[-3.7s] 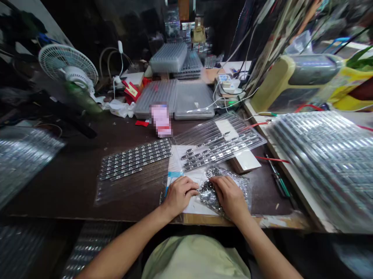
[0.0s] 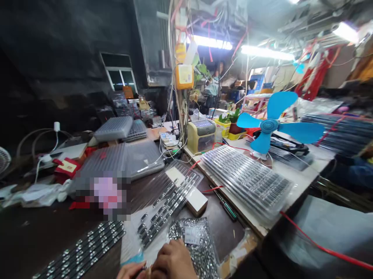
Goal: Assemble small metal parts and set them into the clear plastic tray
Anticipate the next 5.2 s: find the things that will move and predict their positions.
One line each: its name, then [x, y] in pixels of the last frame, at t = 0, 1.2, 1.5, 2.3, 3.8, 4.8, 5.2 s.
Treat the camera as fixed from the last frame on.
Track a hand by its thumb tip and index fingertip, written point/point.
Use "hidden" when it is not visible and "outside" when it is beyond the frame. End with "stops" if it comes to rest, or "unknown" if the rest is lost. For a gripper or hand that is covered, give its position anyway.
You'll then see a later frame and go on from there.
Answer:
small metal hinge part: hidden hidden [129, 274] [159, 264] hidden hidden hidden
small metal hinge part: hidden hidden hidden hidden [133, 220] [147, 274] [147, 274]
right hand: outside/[154, 270] [167, 253]/[172, 254] [169, 250]/[169, 253] [169, 249]/[164, 249] [146, 274]/[144, 274] [169, 247]/[166, 246] [165, 252]/[162, 254]

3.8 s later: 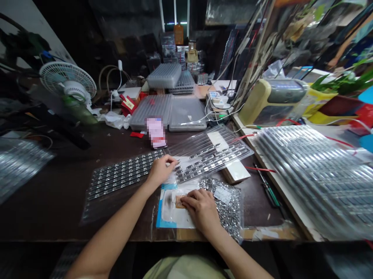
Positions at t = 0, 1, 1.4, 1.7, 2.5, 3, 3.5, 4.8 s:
small metal hinge part: [175, 162] [183, 201] [183, 201] [174, 194] [182, 194] [190, 200] [164, 179] hidden
left hand: [176, 162]/[176, 163] [182, 201]/[185, 198] [183, 201]/[186, 199] [174, 193]/[177, 191] [183, 195]/[185, 193] [190, 201]/[192, 199] [165, 181]/[167, 179] [167, 191]/[166, 186]
right hand: [182, 201]/[180, 200] [204, 194]/[201, 192] [200, 196]/[197, 196] [183, 200]/[182, 200] [202, 198]/[200, 196] [201, 196]/[200, 196] [203, 197]/[199, 194] [203, 205]/[200, 198]

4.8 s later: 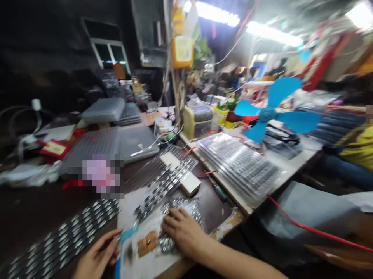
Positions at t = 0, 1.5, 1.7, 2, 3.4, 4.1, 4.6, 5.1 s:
small metal hinge part: [119, 236] [136, 235] [136, 234] [137, 233] [98, 226] hidden hidden hidden
small metal hinge part: hidden hidden hidden hidden hidden hidden [129, 235] [142, 241]
left hand: [120, 240]/[122, 233] [135, 235]/[139, 231] [135, 235]/[140, 231] [136, 235]/[140, 231] [102, 223]/[102, 222] unknown
right hand: [167, 233]/[163, 226] [142, 241]/[141, 239] [158, 231]/[148, 226] [168, 225]/[162, 223] [143, 240]/[143, 241] [158, 230]/[164, 223] [166, 221]/[168, 225] [164, 222]/[162, 222]

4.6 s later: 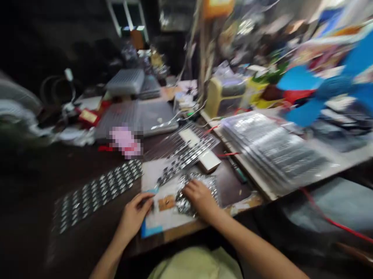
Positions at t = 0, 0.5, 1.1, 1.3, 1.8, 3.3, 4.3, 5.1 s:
small metal hinge part: [150, 198] [161, 204] [162, 204] [155, 200] [154, 199] [132, 183] hidden hidden
small metal hinge part: hidden hidden hidden hidden hidden hidden [156, 199] [163, 204]
left hand: [152, 201]/[152, 197] [161, 205]/[164, 201] [161, 203]/[163, 201] [154, 200]/[156, 197] [155, 199]/[158, 197] [133, 181]/[133, 180] [156, 201]/[158, 197] [163, 204]/[166, 201]
right hand: [182, 192]/[184, 196] [180, 192]/[179, 193] [171, 198]/[172, 199] [163, 203]/[162, 204] [185, 198]/[175, 194] [163, 204]/[163, 204] [181, 196]/[179, 195] [179, 193]/[174, 193]

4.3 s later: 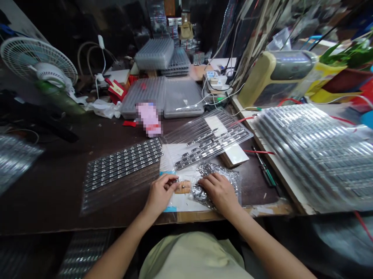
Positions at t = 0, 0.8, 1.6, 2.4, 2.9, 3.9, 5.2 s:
small metal hinge part: [176, 181] [183, 187] [177, 181] [191, 186] [190, 186] hidden hidden
left hand: [177, 182]/[179, 179] [183, 187]/[186, 185] [178, 181]/[180, 179] [191, 187]/[192, 184] [188, 185]/[190, 183] [177, 160]/[177, 163] [182, 186]/[185, 183]
right hand: [201, 184]/[199, 183] [202, 181]/[196, 179] [200, 189]/[190, 182] [205, 182]/[202, 184] [204, 182]/[200, 180] [183, 186]/[180, 182] [203, 182]/[198, 181]

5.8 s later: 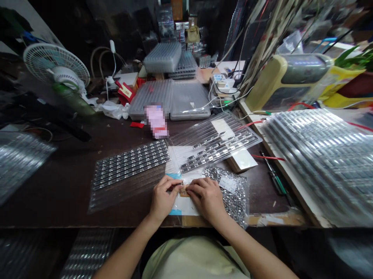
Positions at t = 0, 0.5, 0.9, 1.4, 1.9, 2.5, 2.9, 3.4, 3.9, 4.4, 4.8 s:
small metal hinge part: [181, 184] [189, 185] [195, 190] [185, 181] [164, 178] [140, 175] stops
small metal hinge part: hidden hidden hidden hidden hidden [171, 174] [179, 186] [187, 188] [189, 190] [180, 184] [180, 183]
left hand: [180, 184]/[182, 181] [189, 186]/[191, 184] [195, 190]/[197, 187] [183, 179]/[185, 177] [161, 169]/[163, 168] [169, 175]/[173, 171] [178, 186]/[182, 184] [184, 188]/[187, 187] [188, 190]/[190, 188] [178, 183]/[181, 182] [180, 184]/[182, 183]
right hand: [188, 189]/[186, 189] [208, 193]/[201, 190] [210, 189]/[205, 188] [203, 189]/[200, 190] [188, 189]/[186, 190] [214, 194]/[203, 187] [209, 187]/[205, 186] [209, 186]/[208, 188] [211, 186]/[206, 186] [187, 189]/[186, 189] [214, 190]/[203, 182]

